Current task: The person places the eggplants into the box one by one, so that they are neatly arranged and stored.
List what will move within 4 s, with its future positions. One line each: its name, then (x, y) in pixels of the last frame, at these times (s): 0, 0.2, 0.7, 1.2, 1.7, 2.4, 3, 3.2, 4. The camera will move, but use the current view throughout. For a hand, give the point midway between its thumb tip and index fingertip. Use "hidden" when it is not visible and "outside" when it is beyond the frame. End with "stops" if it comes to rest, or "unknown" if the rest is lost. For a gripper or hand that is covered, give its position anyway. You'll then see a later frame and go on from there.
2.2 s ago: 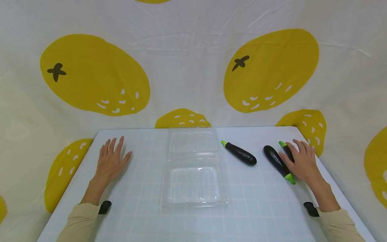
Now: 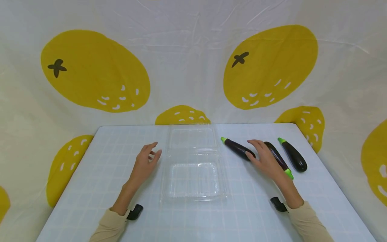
dark purple eggplant with green stem: (239, 149) (239, 149) (239, 149) (239, 149) (239, 150) (235, 147) (223, 152) (216, 155) (199, 171)
left hand: (158, 148) (161, 150) (165, 153) (166, 156) stops
right hand: (248, 148) (245, 148) (240, 149) (238, 150) (240, 151) (237, 150) (226, 156) (220, 159) (204, 175)

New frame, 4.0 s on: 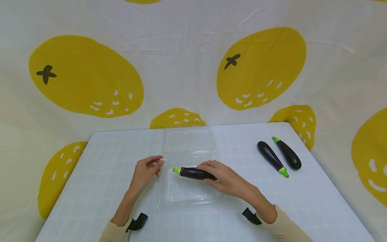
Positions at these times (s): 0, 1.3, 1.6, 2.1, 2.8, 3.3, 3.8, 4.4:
dark purple eggplant with green stem: (195, 173) (192, 191) stops
right hand: (200, 177) (194, 193) (194, 195) (202, 185) (224, 169) (240, 163) (255, 159) (264, 159)

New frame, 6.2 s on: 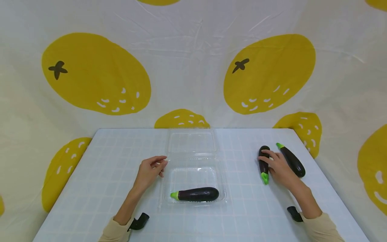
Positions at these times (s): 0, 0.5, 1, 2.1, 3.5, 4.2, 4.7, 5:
dark purple eggplant with green stem: (264, 164) (262, 163) (259, 162) (247, 162) (216, 162) (199, 169) (196, 175) (196, 178)
right hand: (264, 164) (263, 164) (260, 164) (246, 164) (214, 166) (199, 174) (196, 180) (196, 182)

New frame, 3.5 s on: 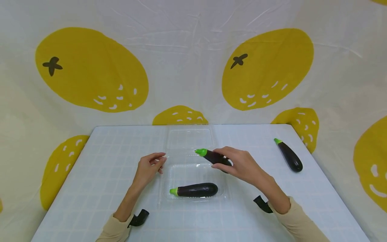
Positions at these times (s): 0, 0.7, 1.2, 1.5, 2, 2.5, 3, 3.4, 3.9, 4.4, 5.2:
dark purple eggplant with green stem: (215, 159) (198, 166) (195, 172) (195, 174) (194, 176) (194, 178) stops
right hand: (213, 162) (198, 170) (196, 177) (195, 179) (194, 179) (195, 179) (201, 176) (210, 169) (225, 159) (237, 156) (262, 149)

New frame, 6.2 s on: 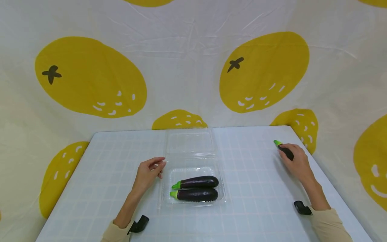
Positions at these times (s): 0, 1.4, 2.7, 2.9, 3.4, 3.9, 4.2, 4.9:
dark purple eggplant with green stem: (289, 155) (288, 157) (273, 156) (271, 156) (264, 156) (254, 155) (248, 155) (231, 155)
right hand: (282, 151) (290, 157) (276, 158) (274, 158) (267, 159) (259, 159) (253, 159) (235, 159)

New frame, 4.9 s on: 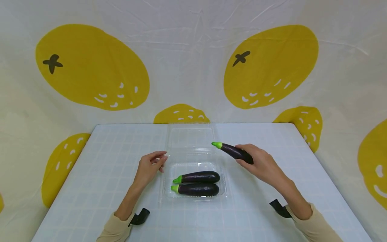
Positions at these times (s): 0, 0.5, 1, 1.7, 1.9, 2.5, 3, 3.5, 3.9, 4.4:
dark purple eggplant with green stem: (234, 152) (221, 152) (208, 154) (198, 161) (197, 162) (197, 165) stops
right hand: (237, 156) (224, 155) (212, 157) (200, 163) (198, 165) (197, 167) (197, 168) (200, 167) (208, 162) (217, 152)

